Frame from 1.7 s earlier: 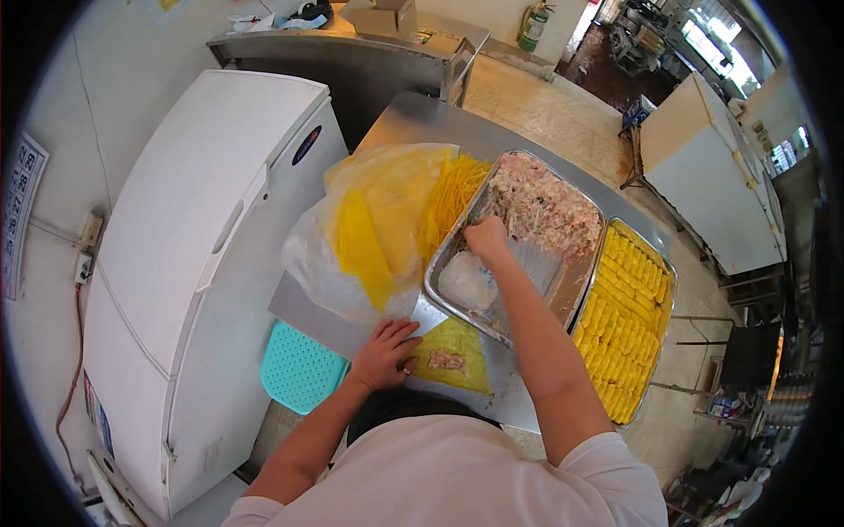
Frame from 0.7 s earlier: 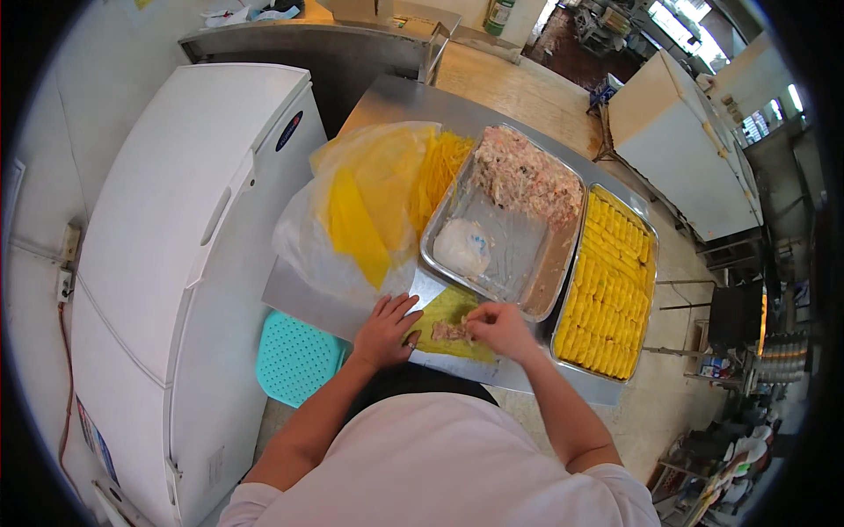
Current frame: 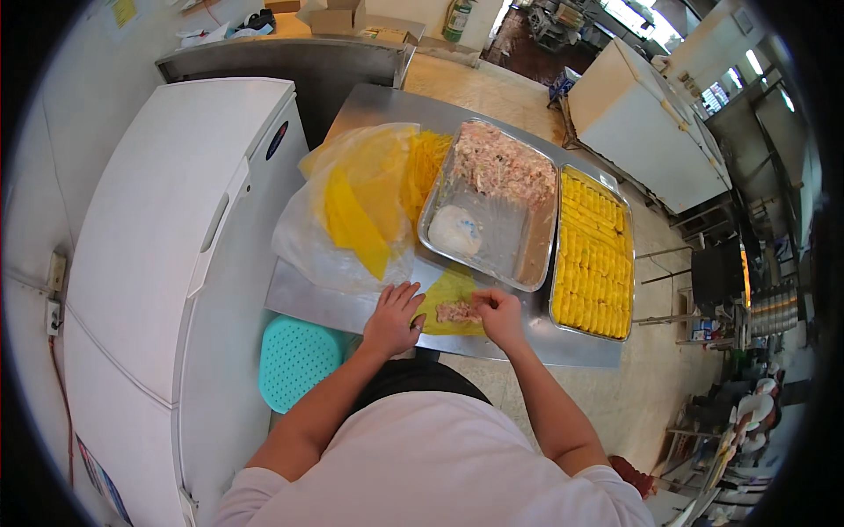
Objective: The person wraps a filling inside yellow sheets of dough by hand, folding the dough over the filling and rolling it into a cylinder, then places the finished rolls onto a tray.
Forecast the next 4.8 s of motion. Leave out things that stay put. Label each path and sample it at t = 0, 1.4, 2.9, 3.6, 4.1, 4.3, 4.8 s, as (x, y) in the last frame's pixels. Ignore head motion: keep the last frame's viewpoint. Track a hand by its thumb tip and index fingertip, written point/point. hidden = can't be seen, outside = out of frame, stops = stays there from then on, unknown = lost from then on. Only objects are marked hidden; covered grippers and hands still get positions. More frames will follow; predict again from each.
small portion of minced meat filling: (470, 311) (461, 310) (451, 320) (446, 320) (465, 318) stops
left hand: (422, 318)/(423, 298) (418, 321)/(413, 307) (415, 330)/(406, 328) (425, 331)/(416, 330) (461, 345)/(460, 324) (454, 340)/(454, 318) (444, 329)/(447, 312)
right hand: (479, 308)/(473, 300) (489, 312)/(488, 307) (463, 297)/(469, 275) (458, 299)/(449, 283) (473, 306)/(464, 289) (495, 319)/(491, 307) (483, 330)/(485, 330)

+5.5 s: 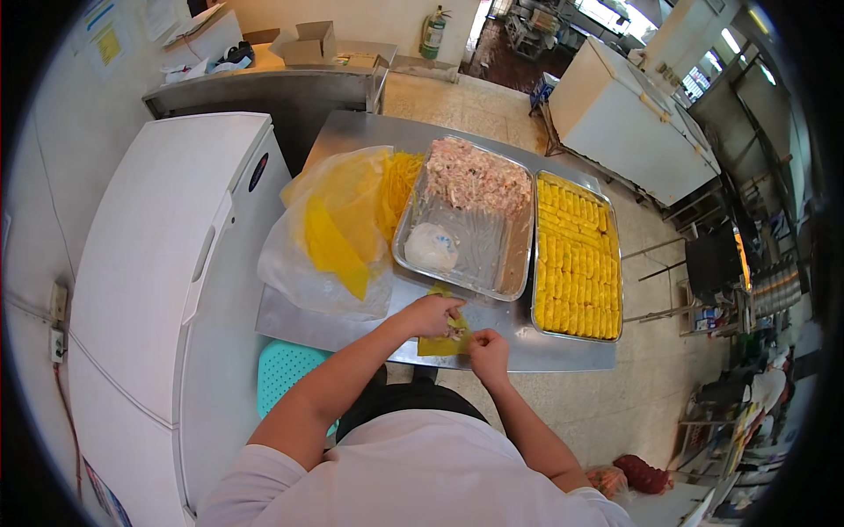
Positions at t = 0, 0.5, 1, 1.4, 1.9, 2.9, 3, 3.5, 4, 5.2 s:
left hand: (451, 327)/(464, 306) (428, 330)/(443, 325) (426, 332)/(442, 321) (422, 373)/(429, 345) (427, 356)/(435, 343) (430, 355)/(433, 334) (428, 354)/(432, 339) (426, 351)/(433, 340) (429, 345)/(433, 332) (432, 350)/(432, 343)
right hand: (471, 344)/(470, 343) (444, 356)/(446, 348) (465, 351)/(458, 337) (459, 370)/(446, 341) (448, 354)/(444, 346) (443, 352)/(441, 348) (442, 350)/(440, 345) (441, 349)/(440, 340) (441, 345)/(441, 339) (454, 330)/(459, 320)

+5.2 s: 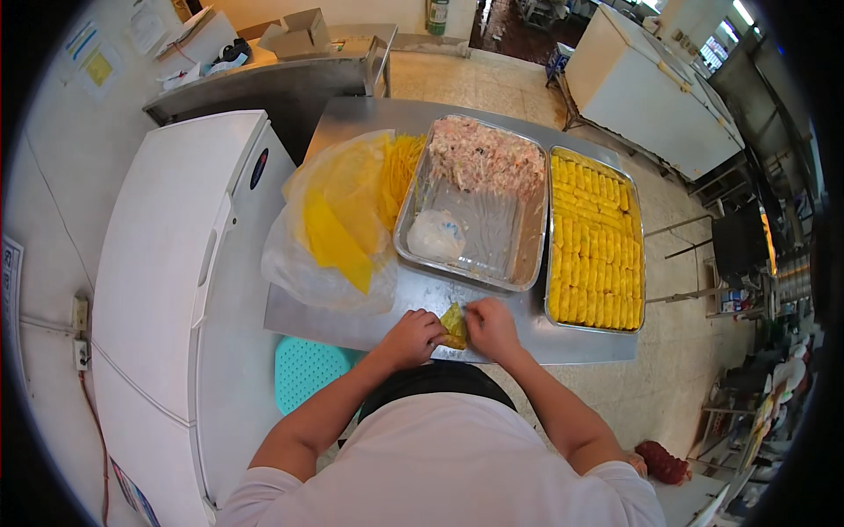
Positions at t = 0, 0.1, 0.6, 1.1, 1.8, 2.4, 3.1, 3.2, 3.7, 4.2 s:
yellow dough sheet (spring roll wrapper): (452, 331) (449, 331) (447, 327) (452, 328) (453, 328) (453, 327) (448, 314) stops
left hand: (443, 341)/(443, 335) (442, 339)/(441, 333) (440, 339)/(441, 325) (441, 341)/(446, 322) (442, 341)/(449, 325) (442, 340)/(448, 324) (441, 316)/(446, 304) (439, 317)/(445, 304) (435, 287)/(435, 274) (414, 295)/(414, 287)
right hand: (465, 321)/(471, 310) (455, 345)/(459, 330) (454, 337)/(456, 329) (463, 263)/(459, 244) (475, 252)/(453, 231) (489, 319)/(471, 301) (456, 324)/(459, 310) (458, 320)/(461, 304) (470, 323)/(482, 296) (449, 319)/(450, 297)

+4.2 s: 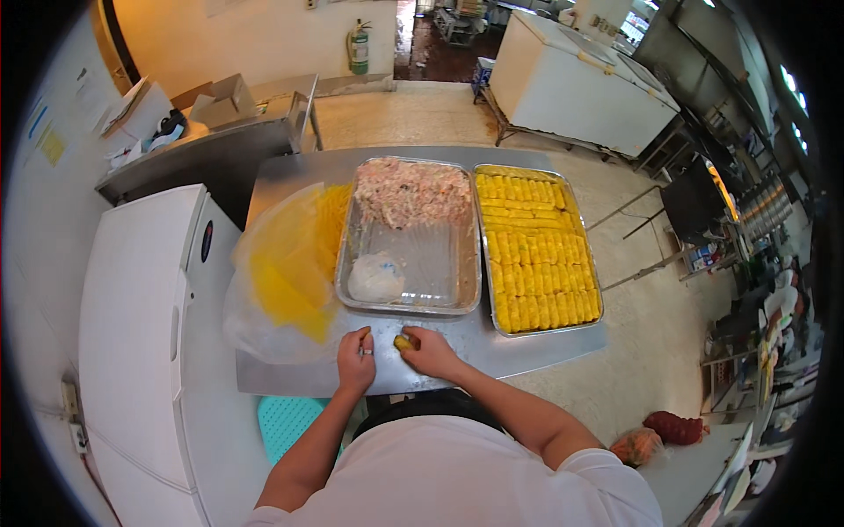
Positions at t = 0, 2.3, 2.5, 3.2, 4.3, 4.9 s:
yellow dough sheet: hidden (292, 297) (293, 297) (301, 301) (397, 360) (403, 338)
left hand: (369, 338)/(368, 330) (292, 300)/(282, 302) (293, 294)/(287, 296) (301, 298)/(300, 291) (383, 353)/(385, 343) (385, 325)/(384, 329)
right hand: (408, 353)/(405, 332) (406, 328)/(403, 320) (377, 353)/(374, 344) (312, 283)/(319, 285) (409, 330)/(414, 321) (380, 197)/(385, 186)

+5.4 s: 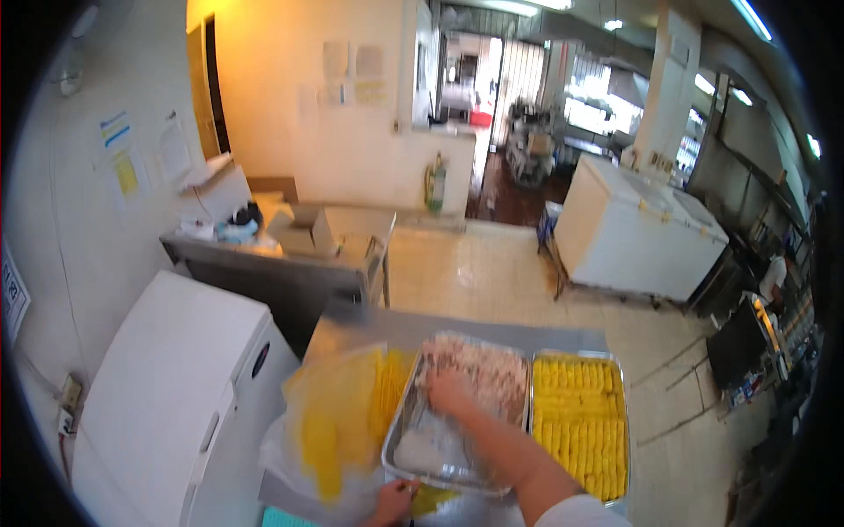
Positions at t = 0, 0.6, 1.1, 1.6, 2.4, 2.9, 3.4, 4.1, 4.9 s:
left hand: (417, 481)/(414, 486) (423, 481)/(426, 487) stops
right hand: (434, 392)/(436, 382) (480, 453)/(477, 443) (429, 372)/(438, 366) (468, 443)/(469, 436) (458, 427)/(464, 427) (425, 438)/(425, 438) (446, 438)/(442, 436) (441, 456)/(432, 446) (431, 467)/(431, 465)

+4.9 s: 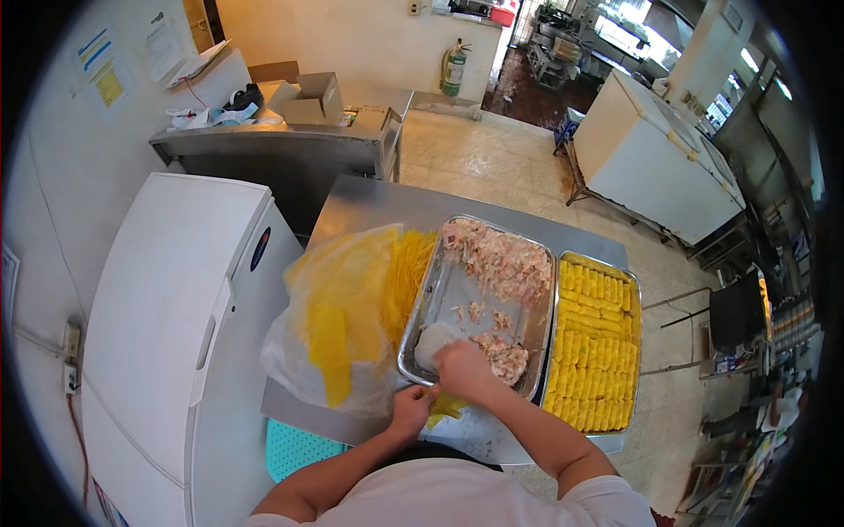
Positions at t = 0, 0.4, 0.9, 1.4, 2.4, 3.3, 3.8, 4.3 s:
yellow dough sheet: (444, 407) (445, 406) (445, 404) (449, 405) (429, 433) (468, 467) (458, 520) outside
left hand: (437, 388)/(439, 396) (435, 388)/(437, 396) (435, 388)/(438, 392) (439, 388)/(442, 394) (437, 424)/(434, 418) (480, 452)/(477, 455) (477, 509)/(476, 507) outside
right hand: (443, 368)/(442, 365) (478, 351)/(475, 344) (502, 341)/(499, 340) (519, 361)/(514, 355) (496, 418)/(505, 398) (527, 477)/(537, 457) outside/(520, 515) outside

